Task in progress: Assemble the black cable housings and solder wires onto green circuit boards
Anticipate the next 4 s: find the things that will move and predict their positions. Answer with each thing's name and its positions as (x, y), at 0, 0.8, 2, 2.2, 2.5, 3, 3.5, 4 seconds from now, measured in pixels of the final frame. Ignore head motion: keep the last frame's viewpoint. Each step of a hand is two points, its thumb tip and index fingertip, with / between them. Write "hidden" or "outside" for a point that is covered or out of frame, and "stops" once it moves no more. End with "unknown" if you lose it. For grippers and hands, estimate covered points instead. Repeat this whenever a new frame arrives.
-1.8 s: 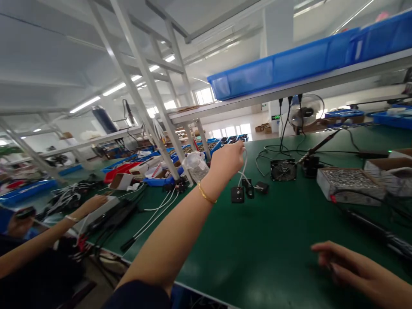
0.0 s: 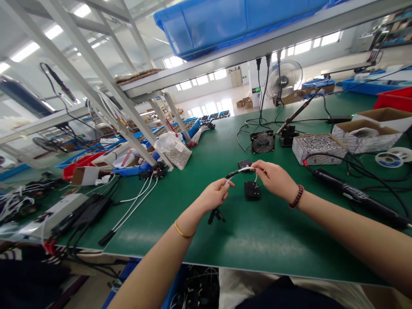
black housing with white cable: (252, 191) (241, 157) (278, 190) (275, 184) (299, 192) (290, 205) (289, 213) (288, 215)
left hand: (233, 184)/(233, 188) (227, 132)/(230, 133) (251, 204)/(269, 190) (264, 199)/(285, 197) (237, 198)/(242, 189) (272, 206)/(264, 183) (289, 223)/(282, 205) (283, 218)/(282, 203)
right hand: (254, 171)/(247, 173) (252, 181)/(255, 166) (274, 190)/(269, 183) (274, 185)/(272, 170) (281, 177)/(285, 174) (292, 198)/(297, 198) (295, 204)/(292, 205) (293, 211)/(289, 202)

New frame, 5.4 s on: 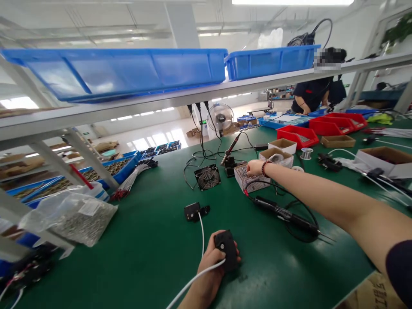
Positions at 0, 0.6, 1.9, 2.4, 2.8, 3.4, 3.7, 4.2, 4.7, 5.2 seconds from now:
right hand: (244, 174)/(246, 172) (243, 176)/(245, 173) (234, 230)/(237, 229) (225, 238)/(226, 238) (228, 237)/(227, 235) (230, 230)/(233, 227) (231, 224)/(232, 225) (224, 238)/(221, 241) (221, 241)/(222, 240) (222, 248)/(224, 234)

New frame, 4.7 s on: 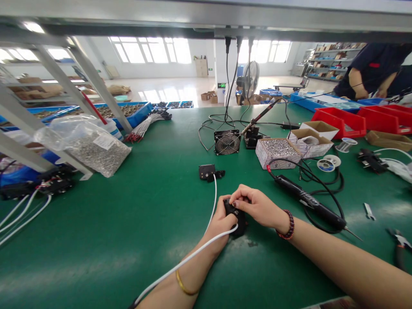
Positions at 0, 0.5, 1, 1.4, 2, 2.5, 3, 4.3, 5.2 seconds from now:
black housing with white cable: (236, 218) (236, 214) (236, 215) (233, 214) (229, 211) (228, 209) stops
left hand: (238, 220)/(235, 201) (238, 219)/(236, 199) (233, 208)/(236, 198) (231, 207)/(233, 197) (226, 203)/(228, 195) stops
right hand: (231, 205)/(231, 204) (233, 211)/(233, 199) (232, 214)/(232, 200) (229, 215)/(228, 201) (260, 142)/(261, 138) (248, 177)/(248, 178) (233, 214)/(233, 215) (250, 173)/(252, 176) (233, 215)/(236, 216)

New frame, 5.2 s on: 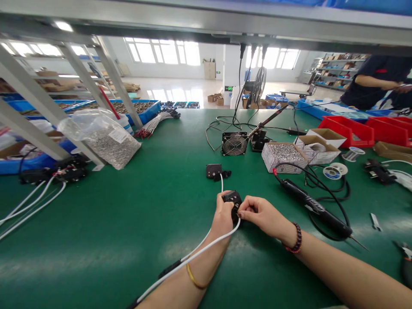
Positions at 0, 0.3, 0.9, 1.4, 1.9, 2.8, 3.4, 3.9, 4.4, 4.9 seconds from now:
black housing with white cable: (234, 207) (234, 207) (245, 232) (247, 248) (251, 249) (251, 250) (251, 251) (253, 253) (253, 252) (256, 250)
black electric screwdriver: (316, 207) (316, 207) (313, 205) outside (363, 274) (356, 268) (350, 269) (345, 271) (341, 273) (351, 269)
left hand: (231, 203)/(230, 194) (232, 205)/(231, 195) (241, 225)/(244, 213) (246, 242)/(243, 219) (250, 246)/(248, 225) (248, 248)/(248, 228) (247, 249)/(247, 229) (249, 251)/(247, 225) (251, 250)/(249, 227) (254, 243)/(250, 218)
right hand: (237, 215)/(240, 216) (233, 216)/(242, 213) (300, 203)/(296, 187) (385, 213)/(362, 183) outside/(375, 269) (380, 290)/(380, 265) (373, 289)/(377, 271) outside/(405, 282) outside/(383, 292) outside

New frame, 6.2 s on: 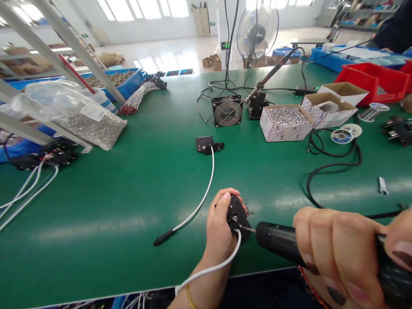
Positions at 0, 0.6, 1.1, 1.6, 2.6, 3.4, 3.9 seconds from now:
black housing with white cable: (238, 218) (237, 217) (236, 218) (233, 218) (237, 212) (234, 233) (236, 243)
black electric screwdriver: (335, 256) (331, 252) (324, 251) (321, 252) hidden (386, 222) (361, 248)
left hand: (230, 193)/(237, 196) (225, 191)/(236, 195) (225, 193)/(234, 194) (222, 193)/(231, 194) (219, 190)/(229, 187) (235, 240)/(232, 214) (235, 251)/(234, 227)

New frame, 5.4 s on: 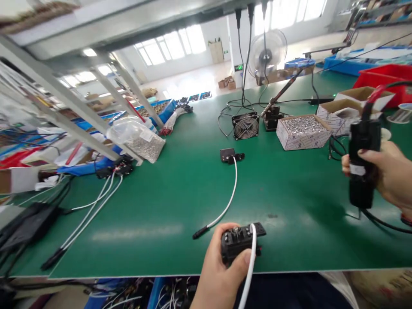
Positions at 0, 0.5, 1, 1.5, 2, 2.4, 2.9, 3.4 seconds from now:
black housing with white cable: (241, 243) (124, 172) stops
black housing with white cable: (227, 155) (227, 155) (227, 155) (227, 155) (224, 155) (229, 162) (240, 169) (246, 176)
black electric screwdriver: (364, 163) (343, 165) (330, 165) (354, 179) stops
left hand: (250, 249)/(237, 232) (106, 206)/(106, 196) (196, 165)/(191, 162) (230, 196)/(233, 196) (224, 159)/(223, 148) (232, 163)/(233, 158) (238, 174)/(237, 169) (240, 176)/(238, 169)

